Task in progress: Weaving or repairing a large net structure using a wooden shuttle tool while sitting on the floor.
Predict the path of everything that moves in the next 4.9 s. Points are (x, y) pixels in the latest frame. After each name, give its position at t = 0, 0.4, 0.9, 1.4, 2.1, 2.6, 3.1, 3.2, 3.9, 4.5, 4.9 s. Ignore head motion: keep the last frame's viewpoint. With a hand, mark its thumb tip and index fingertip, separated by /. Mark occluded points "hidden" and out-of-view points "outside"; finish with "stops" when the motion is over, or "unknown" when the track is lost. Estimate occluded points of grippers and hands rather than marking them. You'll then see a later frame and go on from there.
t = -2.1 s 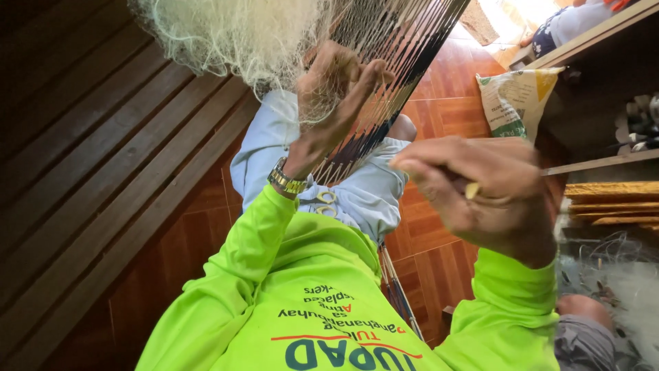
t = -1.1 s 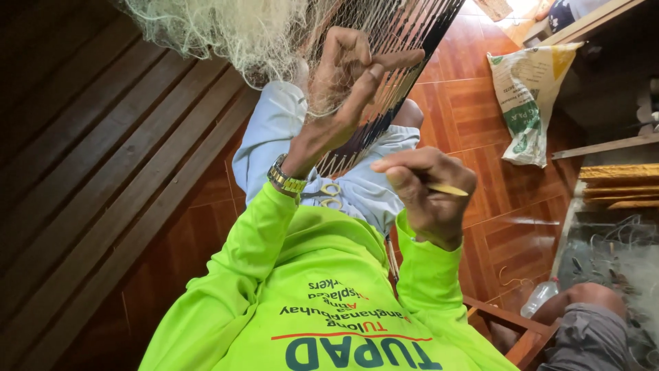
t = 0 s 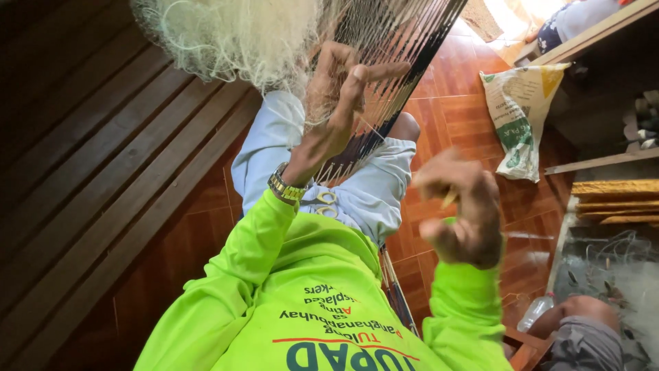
wooden netting shuttle: (451, 194) (439, 129) (426, 58) (419, 67) (408, 120) (504, 192) (514, 160) (477, 145) (406, 147) (405, 148) (422, 148)
white nylon fishing net: (242, 37) (247, 31) (239, 23) (243, 27) (254, 20) (263, 30) (264, 28) (262, 27) (257, 33) (262, 35) (259, 27)
left hand: (361, 70)/(384, 70) (358, 62)/(348, 76) (362, 65)/(356, 84) (367, 68)/(359, 86) (386, 81)/(377, 90) (389, 85)/(373, 93) (386, 88)/(371, 94) (385, 89)/(371, 92) (392, 91)/(394, 99) (392, 91)/(373, 94) (396, 91)/(373, 99)
right hand: (430, 224)/(415, 183) (437, 117)/(433, 109) (427, 59)/(411, 52) (424, 55)/(410, 52) (397, 134)/(404, 139) (541, 218)/(540, 204) (493, 164)/(489, 149) (467, 148)/(447, 129) (395, 138)/(385, 131) stops

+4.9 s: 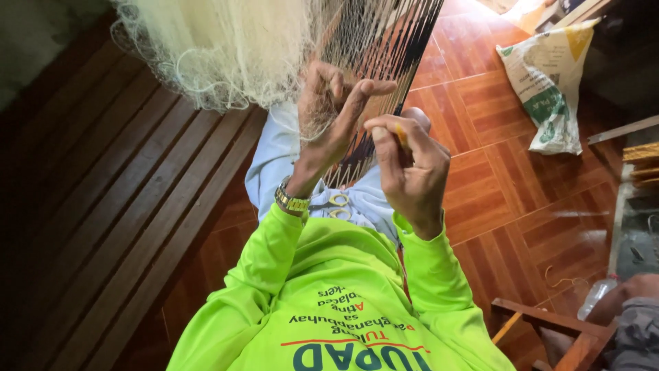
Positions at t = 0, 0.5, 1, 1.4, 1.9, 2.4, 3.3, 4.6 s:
wooden netting shuttle: (402, 137) (407, 135) (396, 238) (333, 249) (344, 223) (418, 109) (430, 64) (303, 231)
white nylon fishing net: (229, 52) (225, 46) (225, 52) (218, 51) (214, 48) (218, 47) (222, 44) (220, 51)
left hand: (368, 87)/(348, 97) (366, 87)/(346, 91) (380, 93)/(337, 86) (363, 91)/(334, 86) (353, 88)/(335, 90) (335, 75)/(349, 79) (330, 73)/(330, 88) (365, 89)/(334, 82)
right hand: (373, 132)/(361, 129) (386, 129)/(372, 121) (376, 222)/(357, 227) (321, 248)/(302, 218) (337, 221)/(319, 204) (398, 90)/(404, 67) (396, 47)/(396, 60) (294, 244)/(286, 236)

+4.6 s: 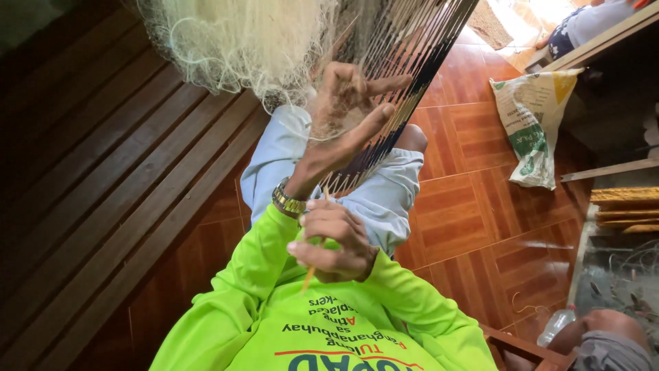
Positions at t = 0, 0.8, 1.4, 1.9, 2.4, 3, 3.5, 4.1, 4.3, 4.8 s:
wooden netting shuttle: (318, 242) hidden hidden hidden (326, 193) stops
yellow-handled scissors: (328, 216) (328, 216) (322, 220) (426, 224) (425, 139) (422, 138) (416, 137) (370, 188) (357, 217) (355, 213)
white nylon fishing net: (251, 45) (264, 80) (247, 63) (237, 59) (245, 51) (249, 54) (249, 52) (241, 55) (241, 55) (232, 52)
left hand: (390, 106)/(362, 94) (368, 101)/(352, 99) (357, 98)/(343, 96) (361, 94)/(346, 92) (370, 99)/(351, 98) (376, 103)/(361, 102) (372, 98)/(352, 102) (358, 90)/(338, 97) (356, 88)/(337, 95) (364, 91)/(344, 98)
right hand: (300, 253)/(294, 244) (339, 204)/(337, 199) (331, 226)/(321, 211) (428, 238)/(413, 213) (445, 183)/(419, 146) (431, 178)/(417, 144) (422, 168)/(412, 141) (382, 210)/(380, 189) (361, 224)/(364, 214) (350, 204)/(353, 193)

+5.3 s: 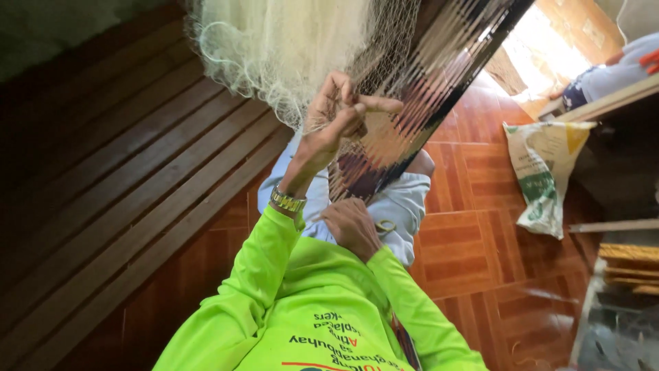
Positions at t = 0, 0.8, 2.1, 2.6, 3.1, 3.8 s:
white nylon fishing net: (288, 54) (284, 49) (307, 51) (299, 47) (302, 64) (292, 99)
left hand: (366, 106)/(345, 106) (389, 124)/(409, 104) (312, 91)/(310, 62) (350, 124)/(351, 89) (363, 162)/(380, 131) (269, 133)/(275, 113)
right hand: (329, 221)/(324, 218) (460, 126)/(451, 132) outside (476, 100)/(469, 106) (416, 186)/(373, 194) (475, 204)/(479, 187)

